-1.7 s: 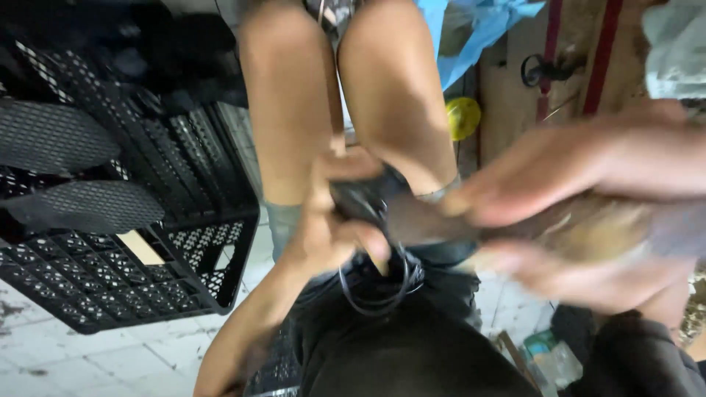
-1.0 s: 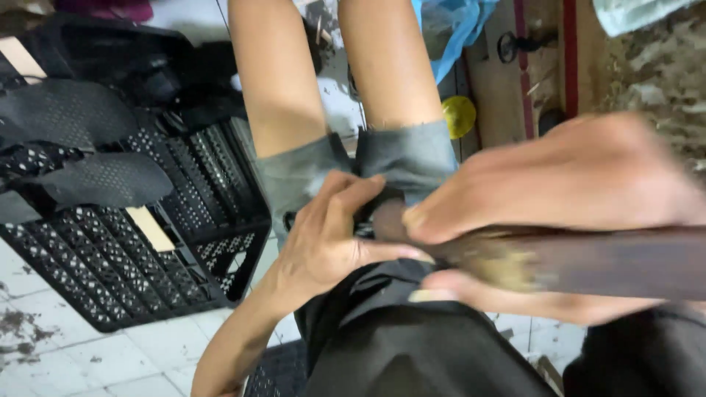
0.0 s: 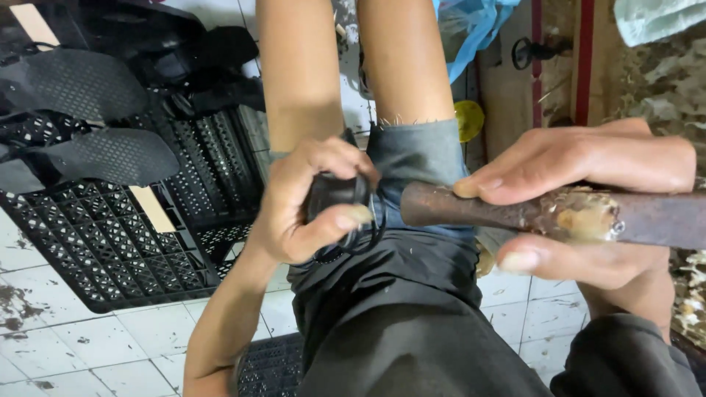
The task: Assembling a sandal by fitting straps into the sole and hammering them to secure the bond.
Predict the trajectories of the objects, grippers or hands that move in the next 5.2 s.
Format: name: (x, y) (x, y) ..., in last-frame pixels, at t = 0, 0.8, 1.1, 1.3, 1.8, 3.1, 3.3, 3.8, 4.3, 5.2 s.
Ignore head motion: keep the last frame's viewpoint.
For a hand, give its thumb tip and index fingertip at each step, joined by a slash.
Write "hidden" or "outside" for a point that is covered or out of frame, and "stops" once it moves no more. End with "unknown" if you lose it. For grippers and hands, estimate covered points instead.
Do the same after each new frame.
black strappy heeled sandal: (340, 210) (369, 171) (368, 156) (366, 152) (366, 152) (363, 161) (359, 158) (341, 150) (322, 191) (355, 137)
cobbler's hammer with wrapped handle: (579, 217) (487, 155) (440, 124) (438, 132) (451, 147) (443, 179) (431, 170) (473, 158) (435, 171) (421, 137)
left hand: (355, 214)/(359, 175) (339, 62)/(378, 93) (339, 54)/(370, 80) (337, 57)/(366, 79) (354, 89)/(362, 72) (362, 169)/(356, 82) (361, 165)/(354, 83) (351, 126)/(343, 65) (355, 164)/(379, 157) (364, 135)/(375, 149)
right hand: (498, 265)/(485, 189) (422, 143)/(425, 138) (399, 116)/(394, 108) (397, 127)/(394, 117) (412, 149)/(409, 129) (413, 181)/(408, 174) (398, 172)/(394, 170) (438, 176)/(439, 144) (400, 196)/(396, 155) (384, 137)/(380, 136)

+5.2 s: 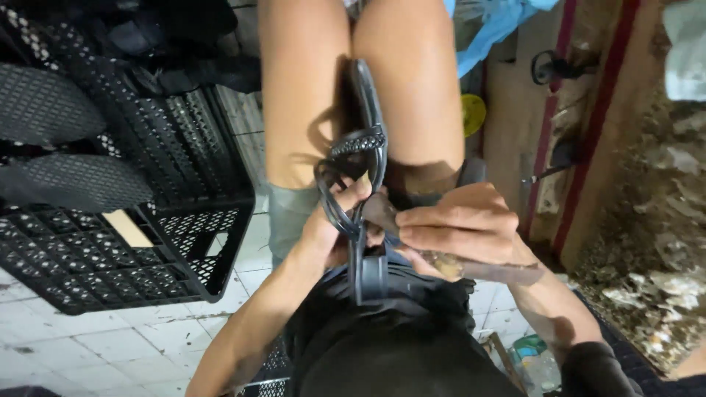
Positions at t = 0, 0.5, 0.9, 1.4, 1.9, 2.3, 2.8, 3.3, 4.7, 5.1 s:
black strappy heeled sandal: (362, 185) (351, 180) (350, 175) (347, 176) (353, 186) (397, 301) (406, 319) (397, 183) (380, 230) (400, 236)
cobbler's hammer with wrapped handle: (450, 256) (440, 238) (439, 238) hidden hidden hidden hidden hidden hidden hidden
left hand: (373, 189)/(382, 197) (355, 183)/(369, 195) (356, 176)/(372, 201) (365, 209)/(346, 128) (376, 219)/(349, 128) (363, 314)/(379, 251) (394, 307)/(402, 269) (379, 194)/(376, 171) (384, 269)/(371, 251) (406, 275)/(393, 271)
right hand: (408, 245)/(403, 244) (395, 227)/(390, 225) (403, 228)/(403, 223) unknown

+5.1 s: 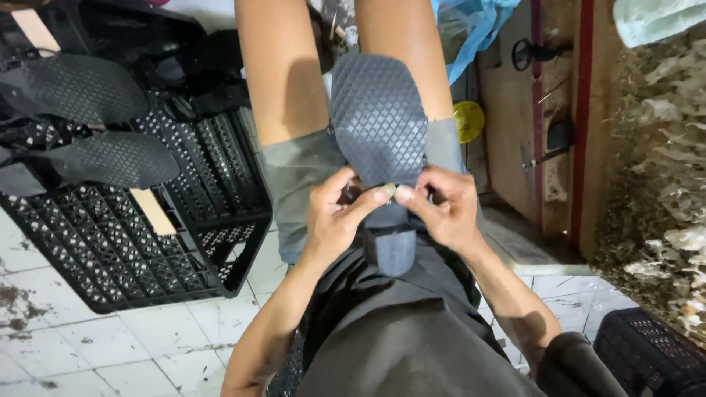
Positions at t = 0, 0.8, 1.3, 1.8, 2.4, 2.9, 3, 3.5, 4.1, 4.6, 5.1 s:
black strappy heeled sandal: (382, 160) (380, 172) (387, 175) (386, 179) (400, 207) (413, 220) (400, 216) (361, 129) (367, 112) (349, 112) (321, 111)
left hand: (388, 192)/(377, 191) (384, 184)/(377, 191) (383, 191)/(381, 192) (381, 185)/(383, 188) (381, 187)/(353, 167) (386, 170)/(368, 193) (352, 162)/(363, 181) (268, 154)/(315, 108) (361, 187)/(360, 127) (362, 144)/(357, 122) (348, 135)/(332, 120)
right hand: (396, 195)/(417, 206) (389, 193)/(406, 208) (394, 193)/(418, 171) (405, 180)/(427, 191) (413, 183)/(430, 163) (443, 160)/(430, 171) (472, 152)/(423, 146) (393, 178)/(389, 185) (388, 168)/(394, 179) (371, 179)/(381, 161) (368, 186)/(378, 158)

